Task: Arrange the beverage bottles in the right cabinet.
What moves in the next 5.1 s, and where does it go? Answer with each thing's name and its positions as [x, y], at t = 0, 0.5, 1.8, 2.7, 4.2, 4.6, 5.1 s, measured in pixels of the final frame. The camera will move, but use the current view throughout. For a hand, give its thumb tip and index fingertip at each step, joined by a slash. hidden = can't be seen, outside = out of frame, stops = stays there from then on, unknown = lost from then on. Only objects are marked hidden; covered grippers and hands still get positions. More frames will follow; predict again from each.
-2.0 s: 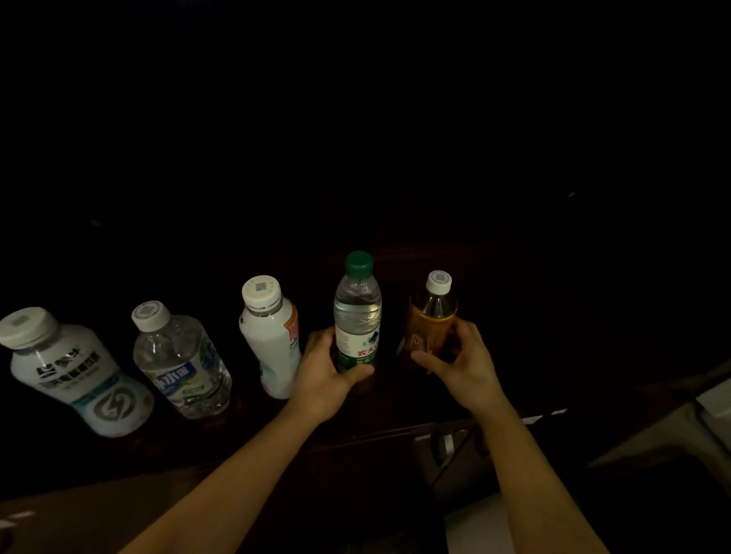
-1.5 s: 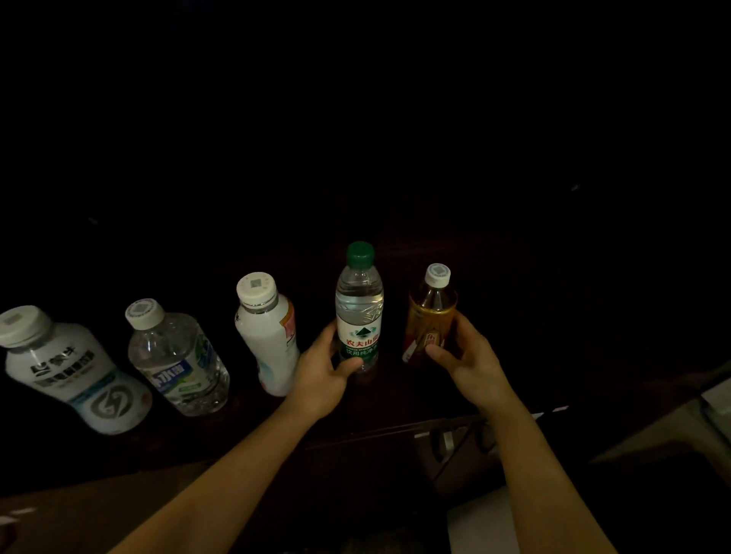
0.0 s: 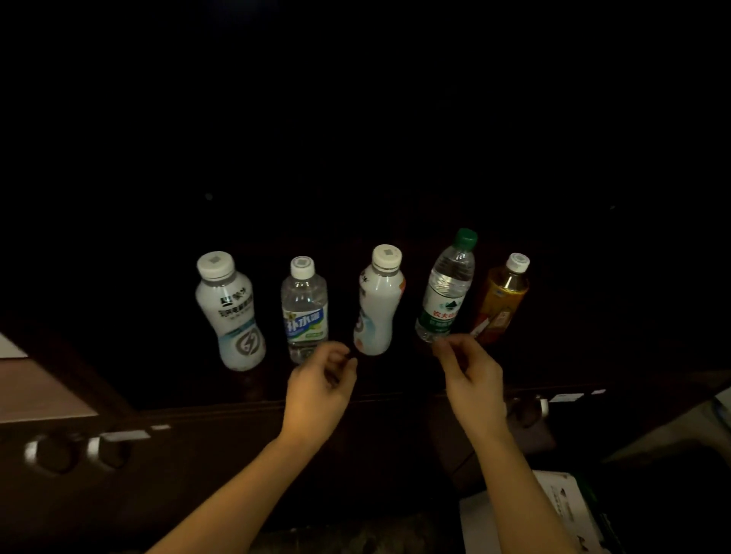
clear bottle with blue and green label: [305, 312] [305, 312] [314, 303] [317, 301] stops
white drink bottle with teal band: [231, 312] [231, 312] [231, 312] [231, 312] [242, 299] [253, 295] [277, 298]
left hand: [353, 362]/[348, 355] [321, 356]/[273, 321] [327, 337]/[300, 308] [321, 344]/[285, 310] [252, 334]/[237, 300] [261, 331]/[247, 299] [282, 334]/[270, 300]
right hand: [438, 342]/[433, 345] [350, 333]/[399, 292] [374, 328]/[389, 296] [376, 329]/[398, 288] [321, 321]/[330, 286] stops

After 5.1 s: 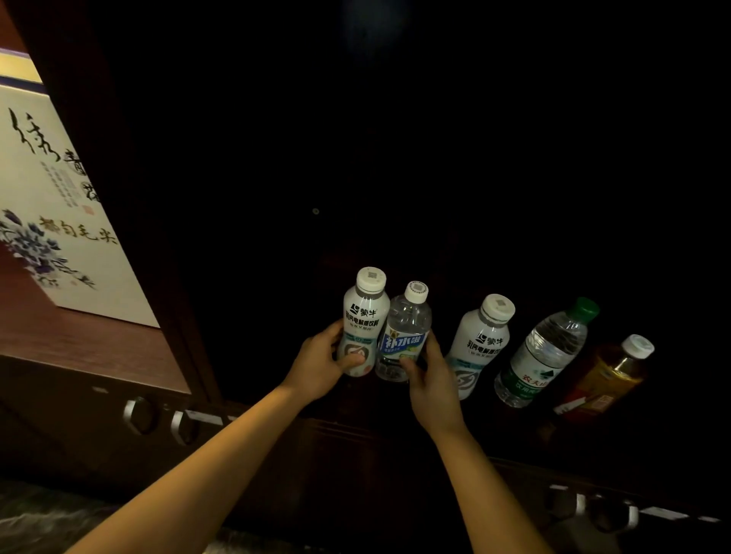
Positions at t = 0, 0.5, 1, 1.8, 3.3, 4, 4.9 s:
amber tea bottle with white cap: [605, 380] [605, 380] [605, 380] [605, 380] [605, 380] [607, 379] [534, 366]
water bottle with green cap: [545, 355] [545, 355] [545, 355] [545, 355] [488, 346] stops
white drink bottle with teal band: [479, 345] [479, 345] [474, 346] [451, 339] stops
right hand: [404, 358]/[416, 323] [415, 390]/[418, 378] [456, 377]/[478, 344] [440, 380]/[465, 351] [484, 387]/[514, 361] [573, 396]/[624, 381] [510, 385]/[544, 362]

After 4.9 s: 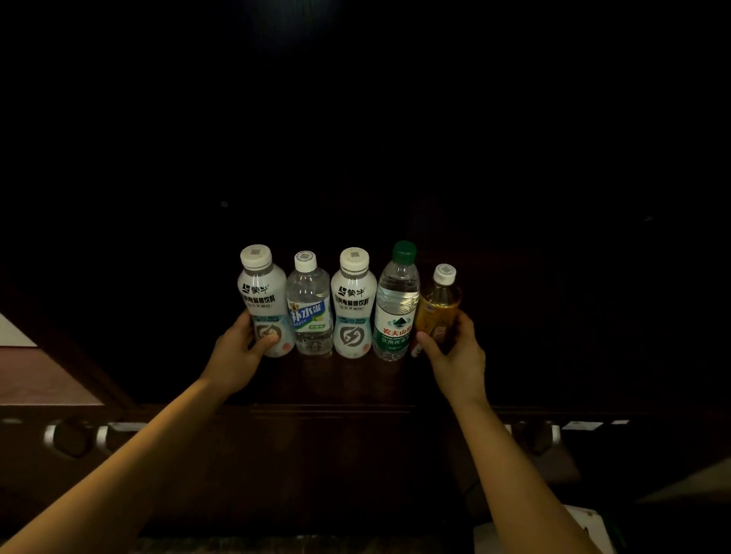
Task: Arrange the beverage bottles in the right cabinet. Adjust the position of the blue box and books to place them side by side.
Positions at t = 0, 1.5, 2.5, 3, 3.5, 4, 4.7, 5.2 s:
amber tea bottle with white cap: [436, 313] [417, 314] hidden hidden hidden hidden hidden hidden
left hand: [274, 340]/[267, 309] [177, 342]/[180, 318] outside outside outside outside outside outside
right hand: [419, 335]/[452, 309] [342, 331]/[360, 301] outside outside outside outside outside outside

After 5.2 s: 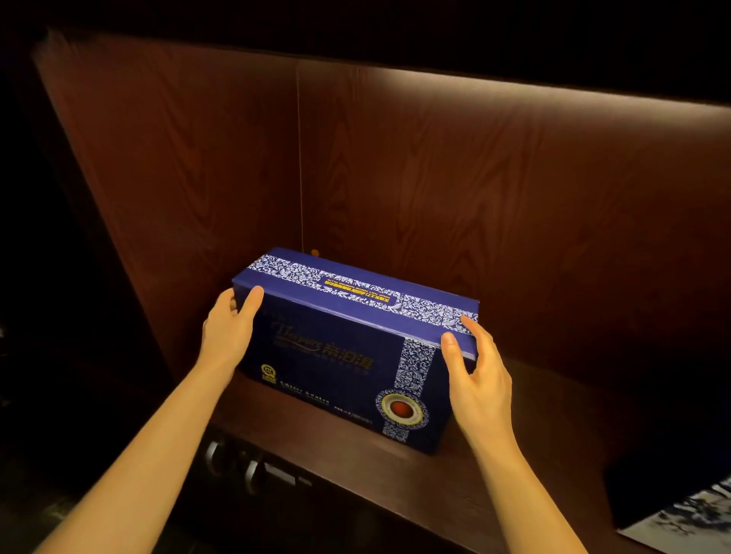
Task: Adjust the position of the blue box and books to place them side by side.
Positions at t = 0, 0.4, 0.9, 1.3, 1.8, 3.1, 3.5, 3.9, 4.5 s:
blue gift box with patterned band: [352, 348] [352, 351] [407, 365] [456, 381] [482, 393] [485, 399] [500, 406] [495, 402] [495, 402]
left hand: [258, 288]/[246, 286] [260, 287]/[253, 295] [317, 297]/[305, 305] [368, 302]/[359, 324] [392, 317]/[380, 336] [413, 331]/[388, 354] [420, 339]/[405, 374] [415, 332]/[396, 362] [421, 335]/[400, 341]
right hand: [449, 336]/[465, 316] [453, 340]/[468, 320] [537, 366]/[543, 344] [616, 393]/[615, 369] [661, 412]/[657, 386] outside outside outside outside

